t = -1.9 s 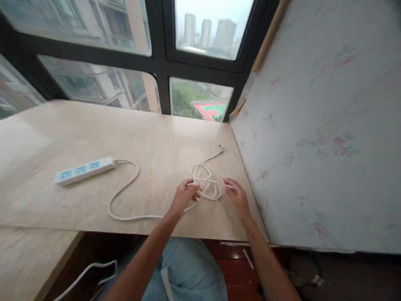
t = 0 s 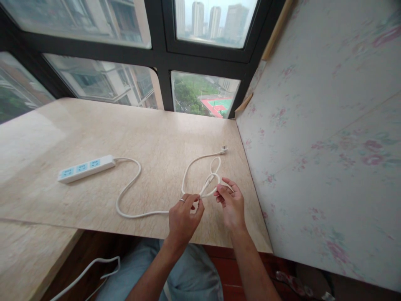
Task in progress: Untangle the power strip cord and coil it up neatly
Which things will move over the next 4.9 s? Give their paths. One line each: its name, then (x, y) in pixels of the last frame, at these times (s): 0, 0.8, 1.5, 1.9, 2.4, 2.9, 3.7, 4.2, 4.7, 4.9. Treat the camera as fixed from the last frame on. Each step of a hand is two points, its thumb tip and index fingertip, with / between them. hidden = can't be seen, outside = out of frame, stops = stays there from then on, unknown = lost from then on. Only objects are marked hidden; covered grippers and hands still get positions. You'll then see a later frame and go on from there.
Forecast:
white power strip cord with plug: (202, 189) (198, 188) (202, 186) (201, 185) (197, 186) (199, 186) (193, 185) (182, 185) (170, 183) (170, 183)
left hand: (199, 201)/(200, 199) (190, 198)/(192, 195) (192, 196)/(194, 193) (191, 196)/(192, 193) (187, 193)/(188, 191) (187, 193)/(188, 191) (185, 193)/(185, 191) (160, 199)/(164, 199) (138, 202)/(143, 202) (140, 202)/(143, 198)
right hand: (219, 185)/(223, 179) (203, 202)/(200, 199) (233, 213)/(226, 206) (204, 207)/(204, 198) (211, 218)/(208, 221) (219, 218)/(208, 211) (248, 225)/(239, 224) (266, 162)/(258, 160) (233, 163)/(231, 164) (242, 171)/(240, 169)

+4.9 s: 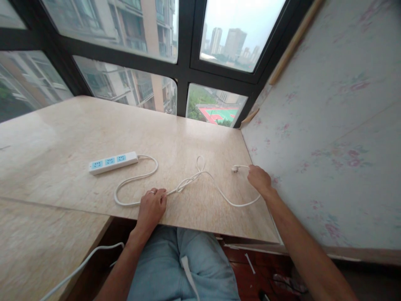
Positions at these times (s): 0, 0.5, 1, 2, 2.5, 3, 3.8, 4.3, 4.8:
white power strip cord with plug: (189, 180) (192, 180) (188, 184) (197, 182) (183, 173) (181, 170) (181, 180) (188, 189) (185, 198)
left hand: (165, 194)/(165, 192) (178, 193)/(181, 194) (151, 194)/(153, 195) (177, 187)/(180, 191) unknown
right hand: (252, 172)/(249, 171) (207, 178)/(205, 173) (226, 169)/(225, 172) (247, 169)/(249, 167) (252, 174)/(255, 173) (244, 175)/(246, 175) (227, 198)/(226, 183) (239, 208)/(239, 192) (242, 191)/(245, 181)

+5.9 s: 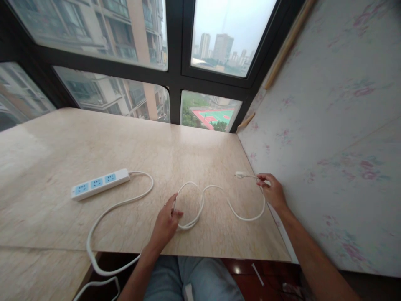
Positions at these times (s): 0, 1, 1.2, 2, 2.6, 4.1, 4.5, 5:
white power strip cord with plug: (194, 216) (201, 197) (202, 198) (214, 177) (206, 172) (201, 190) (203, 190) (203, 192)
left hand: (177, 210)/(177, 195) (190, 185)/(191, 177) (187, 186)/(184, 179) (222, 187)/(213, 166) (213, 164)/(220, 173) (221, 188)/(214, 179) (224, 187)/(220, 182) (221, 183)/(222, 181)
right hand: (260, 182)/(256, 177) (239, 165)/(232, 167) (241, 162)/(234, 163) (239, 166)/(235, 165) (239, 191)/(237, 166) (231, 183)/(229, 184) (231, 186)/(224, 180) (232, 185)/(228, 178)

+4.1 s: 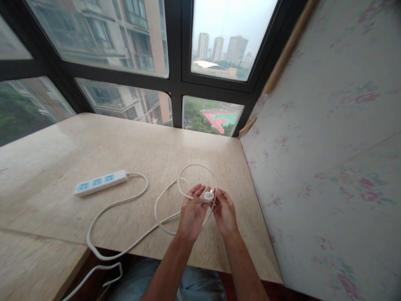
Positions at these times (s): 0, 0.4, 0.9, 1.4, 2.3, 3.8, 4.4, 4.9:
white power strip cord with plug: (186, 196) (188, 197) (189, 199) (191, 199) (195, 213) (191, 221) (192, 213) (192, 214)
left hand: (205, 196)/(200, 187) (210, 195)/(207, 189) (207, 191)/(210, 189) (218, 198)/(216, 196) (178, 206)/(172, 200) (177, 195)/(188, 206) (181, 205)/(184, 204) (179, 205)/(183, 199)
right hand: (218, 191)/(217, 192) (216, 195)/(212, 188) (219, 194)/(217, 186) (223, 192)/(219, 186) (247, 189)/(240, 184) (177, 207)/(178, 207) (190, 192)/(178, 194) (189, 198)/(178, 199)

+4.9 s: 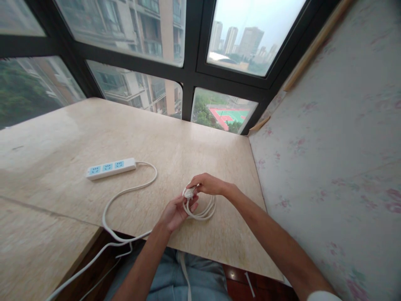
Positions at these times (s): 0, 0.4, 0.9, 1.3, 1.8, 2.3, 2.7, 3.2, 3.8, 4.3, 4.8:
white power strip cord with plug: (199, 207) (199, 207) (199, 204) (194, 205) (193, 205) (192, 196) (185, 188) (189, 191) (192, 194) (195, 202) (201, 201)
left hand: (187, 196)/(190, 191) (185, 194)/(189, 191) (191, 198)/(189, 189) (178, 188)/(189, 190) (178, 185)/(187, 193) (176, 183)/(184, 190) (167, 186)/(176, 190) (173, 191)/(180, 194) (190, 199)/(193, 197) (194, 209)/(193, 205) (155, 243)/(155, 244)
right hand: (196, 190)/(186, 191) (198, 190)/(188, 191) (201, 182)/(187, 188) (189, 189)/(180, 196) (184, 192)/(179, 193) (207, 183)/(205, 181) (204, 195)/(202, 188) (201, 194)/(195, 192) (200, 195)/(201, 192) (208, 196)/(206, 197) (218, 187)/(216, 187)

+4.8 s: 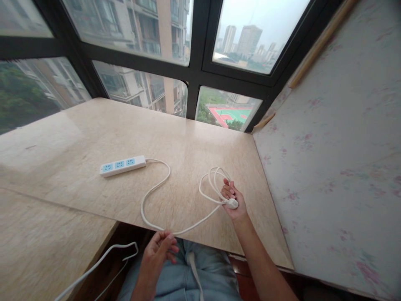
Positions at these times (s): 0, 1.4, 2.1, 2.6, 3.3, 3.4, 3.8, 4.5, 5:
white power strip cord with plug: (213, 194) (232, 211) (220, 218) (216, 220) stops
left hand: (173, 233)/(171, 235) (198, 192)/(195, 185) (211, 202)/(204, 194) (211, 196)/(208, 201) (206, 197)/(207, 202) (205, 199)/(207, 203) (204, 202)/(206, 205) stops
right hand: (229, 181)/(227, 181) (237, 193)/(232, 197) (218, 203)/(221, 207) (211, 202)/(210, 200) (230, 215)/(233, 206) (231, 215)/(232, 205) (238, 203)/(239, 193) (247, 206)/(246, 201) (244, 204)/(243, 199)

